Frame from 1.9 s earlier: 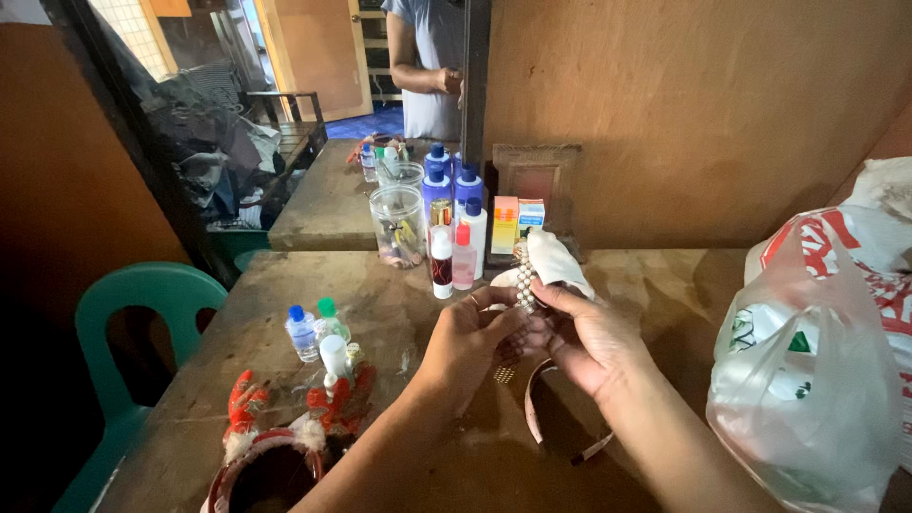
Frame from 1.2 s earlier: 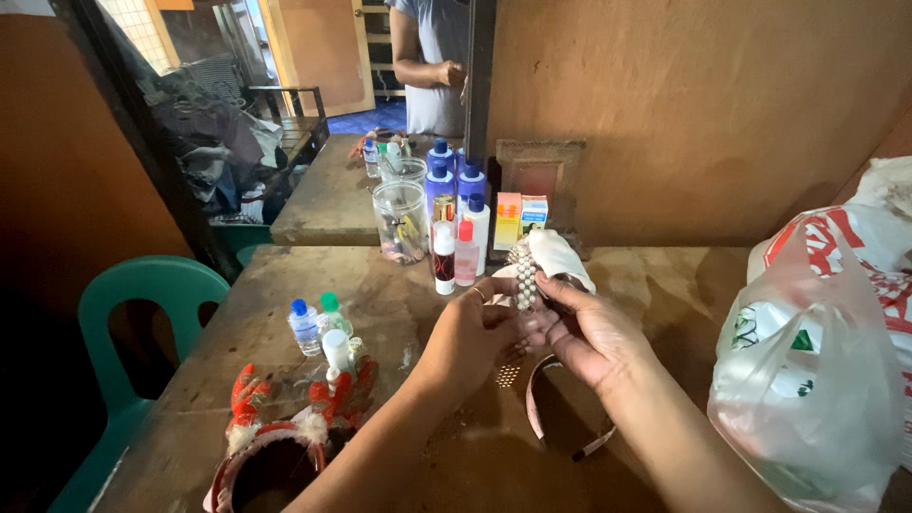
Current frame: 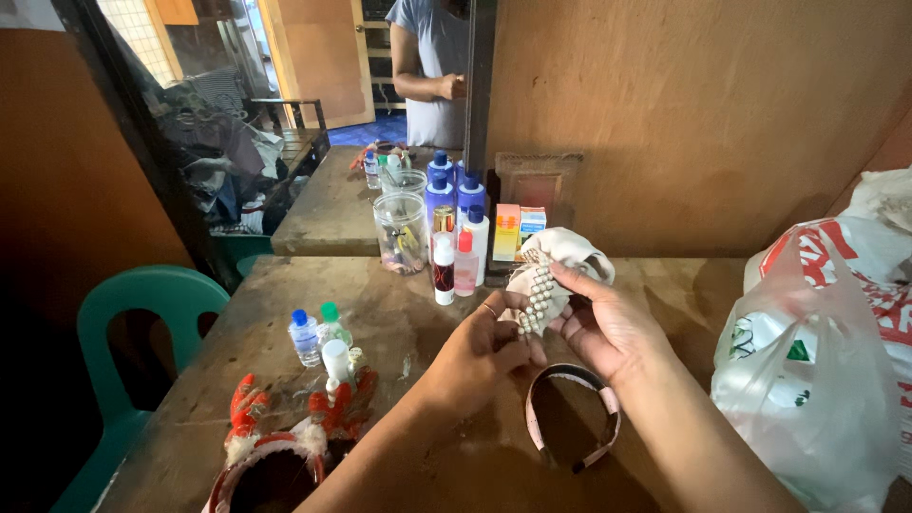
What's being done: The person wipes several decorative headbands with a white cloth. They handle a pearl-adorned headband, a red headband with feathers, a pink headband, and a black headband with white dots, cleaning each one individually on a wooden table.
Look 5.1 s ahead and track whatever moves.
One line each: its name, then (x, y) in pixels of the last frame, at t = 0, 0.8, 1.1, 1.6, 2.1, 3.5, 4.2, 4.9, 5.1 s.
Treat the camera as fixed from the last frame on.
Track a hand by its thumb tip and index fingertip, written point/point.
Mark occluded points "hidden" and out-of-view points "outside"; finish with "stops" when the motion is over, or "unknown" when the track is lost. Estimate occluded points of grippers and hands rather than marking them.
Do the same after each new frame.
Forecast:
pearl headband: (539, 294) (535, 280) (541, 276) (551, 270) (543, 265) (489, 247) (496, 250) (501, 247) (496, 233)
white cloth: (569, 256) (569, 257) (498, 270) (590, 247) (540, 299) (515, 278) (527, 298) (537, 304) (528, 299)
left hand: (531, 345)/(535, 310) (520, 321)/(531, 337) (500, 315)/(516, 320) (527, 306)/(536, 328) (478, 298)/(496, 315) (468, 285)/(501, 277) (485, 298)/(510, 290) (499, 292)/(523, 291) (479, 277)/(504, 274)
right hand: (560, 266)/(557, 256) (588, 238)/(573, 234) (499, 316)/(499, 298) (589, 254)/(571, 249) (579, 276)/(565, 276) (497, 316)/(504, 294) (509, 329)/(507, 296) (507, 332)/(500, 313) (501, 326)/(488, 315)

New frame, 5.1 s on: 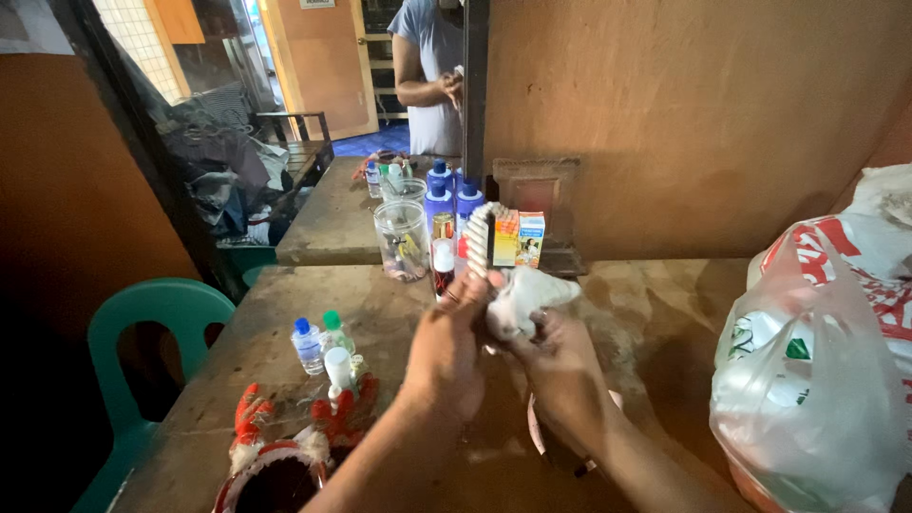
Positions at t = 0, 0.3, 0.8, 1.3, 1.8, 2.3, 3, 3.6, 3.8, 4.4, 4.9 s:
pearl headband: (479, 234) (462, 230) (484, 216) (485, 222) (484, 229) (477, 230) (535, 275) (579, 377) (569, 374) stops
white cloth: (526, 299) (515, 312) (528, 291) (533, 279) (530, 287) (533, 290) (706, 270) (684, 294) (663, 299) (479, 334) (437, 356)
red antler headband: (281, 449) (281, 449) (281, 449) (281, 449) (281, 449) (281, 449) (281, 449) (281, 449) (281, 449) (290, 451) (257, 440)
left hand: (478, 279)/(502, 276) (453, 272)/(474, 263) (482, 264)/(503, 262) (470, 248)/(494, 245) (479, 258)/(476, 249) (469, 256)/(481, 258) (521, 324)/(536, 323) (544, 391)/(547, 377) (505, 395)/(508, 379) (280, 414)/(268, 400) (215, 454)/(212, 450)
right hand: (500, 326)/(487, 316) (498, 342)/(490, 328) (508, 321)/(497, 328) (519, 305)/(503, 286) (510, 311)/(498, 299) (516, 314)/(502, 294) (686, 280)/(686, 272) (679, 303)/(678, 294) (647, 311)/(646, 298) (476, 344)/(483, 298) (434, 354)/(429, 344)

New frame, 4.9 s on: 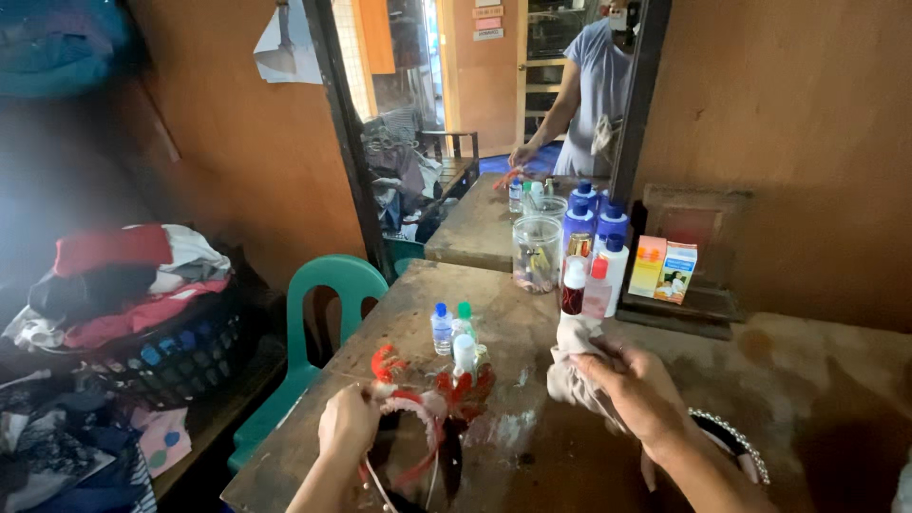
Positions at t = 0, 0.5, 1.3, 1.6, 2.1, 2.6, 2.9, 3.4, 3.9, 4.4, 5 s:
white cloth: (581, 363) (528, 317) (539, 320) (542, 338) (544, 288) (557, 322) (675, 329) (726, 233) (858, 250) (724, 282) (763, 307)
red antler headband: (409, 398) (495, 293) (556, 271) (522, 269) (552, 228) (528, 229) (517, 149) (702, 232) (691, 231) (664, 286) (634, 277)
left hand: (376, 400)/(373, 397) (458, 313)/(472, 306) (511, 289)/(534, 287) (493, 282)/(508, 279) (506, 270)/(542, 272) (497, 254)/(514, 261) (473, 197)/(476, 191) (651, 264)/(659, 271) (620, 260)/(641, 260) (645, 273)/(685, 282) (662, 267)/(671, 289)
right hand: (580, 360)/(573, 351) (522, 339)/(526, 302) (524, 337)/(526, 309) (516, 356)/(523, 331) (540, 337)/(533, 309) (561, 366)/(548, 352) (678, 337)/(668, 323) (709, 261)/(711, 216) outside (724, 274)/(718, 246) (753, 302)/(767, 267)

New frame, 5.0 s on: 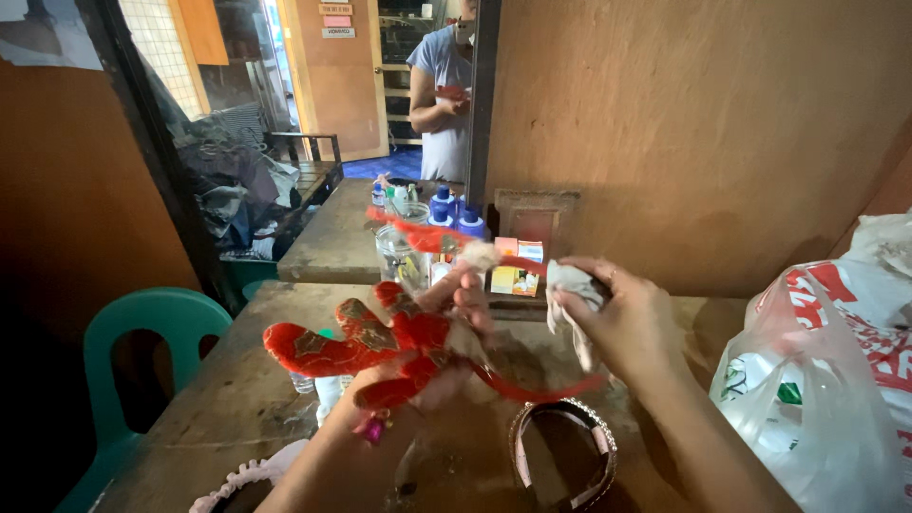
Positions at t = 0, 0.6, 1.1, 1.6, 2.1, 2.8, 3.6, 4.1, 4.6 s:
white cloth: (573, 302) (533, 286) (631, 333) (533, 326) (637, 303) (566, 340) (591, 309) (500, 362) (507, 305)
red antler headband: (456, 292) (474, 311) (424, 306) (471, 329) (434, 296) (462, 325) (495, 283) (397, 289) (437, 325)
left hand: (485, 278)/(493, 299) (492, 278)/(498, 303) (482, 280)/(486, 309) (488, 292)/(488, 324) (445, 267)/(446, 294) (474, 289)/(483, 319) (526, 287)/(537, 308) (452, 239)/(441, 231) (523, 356)/(534, 321)
right hand: (565, 299)/(573, 266) (526, 287)/(515, 245) (620, 305)/(618, 292) (531, 309)/(530, 273) (643, 283)/(637, 278) (571, 319)/(564, 294) (586, 310)/(607, 283) (510, 359)/(510, 338) (511, 319)/(512, 287)

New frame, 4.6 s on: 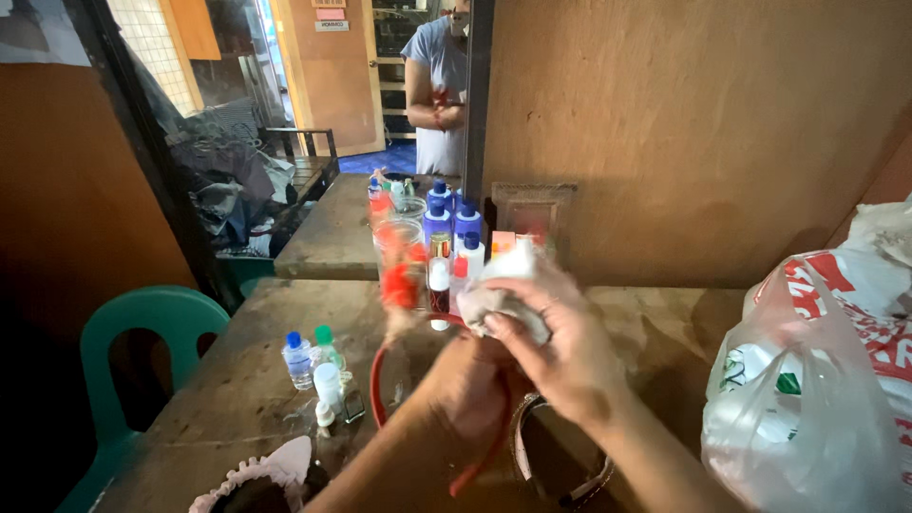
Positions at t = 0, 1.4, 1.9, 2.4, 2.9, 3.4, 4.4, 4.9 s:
white cloth: (504, 296) (624, 266) (596, 269) (576, 270) (596, 308) (577, 328) (510, 312) (537, 296)
red antler headband: (435, 318) (440, 339) (433, 337) (437, 343) (446, 349) (476, 349) (455, 330) (456, 339)
left hand: (521, 347)/(532, 312) (510, 350)/(511, 325) (506, 346)/(507, 316) (508, 359)/(521, 328) (518, 370)/(523, 366) (499, 331)/(517, 313) (518, 361)/(524, 344) (523, 370)/(527, 359)
right hand: (509, 310)/(509, 278) (618, 266)/(636, 240) (591, 274)/(592, 241) (575, 288)/(571, 253) (594, 277)/(587, 258) (572, 305)/(563, 275) (532, 333)/(493, 316) (551, 313)/(520, 289)

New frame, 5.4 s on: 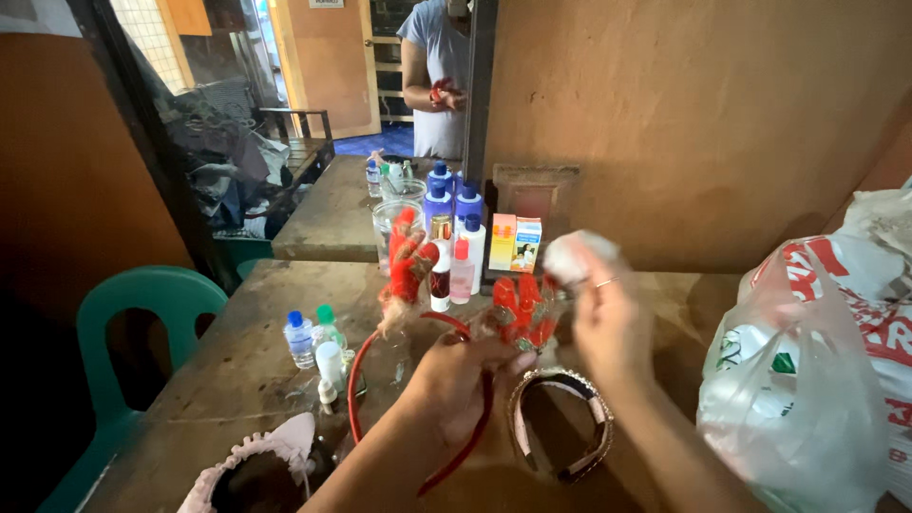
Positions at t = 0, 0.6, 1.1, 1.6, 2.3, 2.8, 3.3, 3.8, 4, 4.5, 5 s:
white cloth: (576, 258) (568, 262) (581, 271) (533, 283) (557, 305) (557, 318) (522, 367) (597, 267) (589, 279) (595, 268) (610, 281)
red antler headband: (439, 316) (431, 314) (431, 316) (425, 321) (430, 319) (433, 325) (430, 341) (442, 339) (442, 334) (430, 317) (434, 316)
left hand: (507, 345)/(512, 332) (494, 344)/(505, 329) (495, 347)/(513, 339) (489, 331)/(493, 326) (494, 343)/(499, 344) (496, 346)/(500, 347) (492, 327)/(514, 330) (504, 361)/(512, 354) (507, 352)/(517, 349) (494, 322)/(511, 318) (472, 354)/(450, 349)
right hand: (584, 275)/(576, 232) (571, 292)/(544, 257) (590, 290)/(569, 258) (551, 311)/(527, 280) (569, 315)/(544, 276) (563, 315)/(543, 283) (523, 329)/(488, 316) (630, 246)/(608, 234) (627, 249)/(615, 239) (624, 236)/(623, 224) (639, 248)/(648, 232)

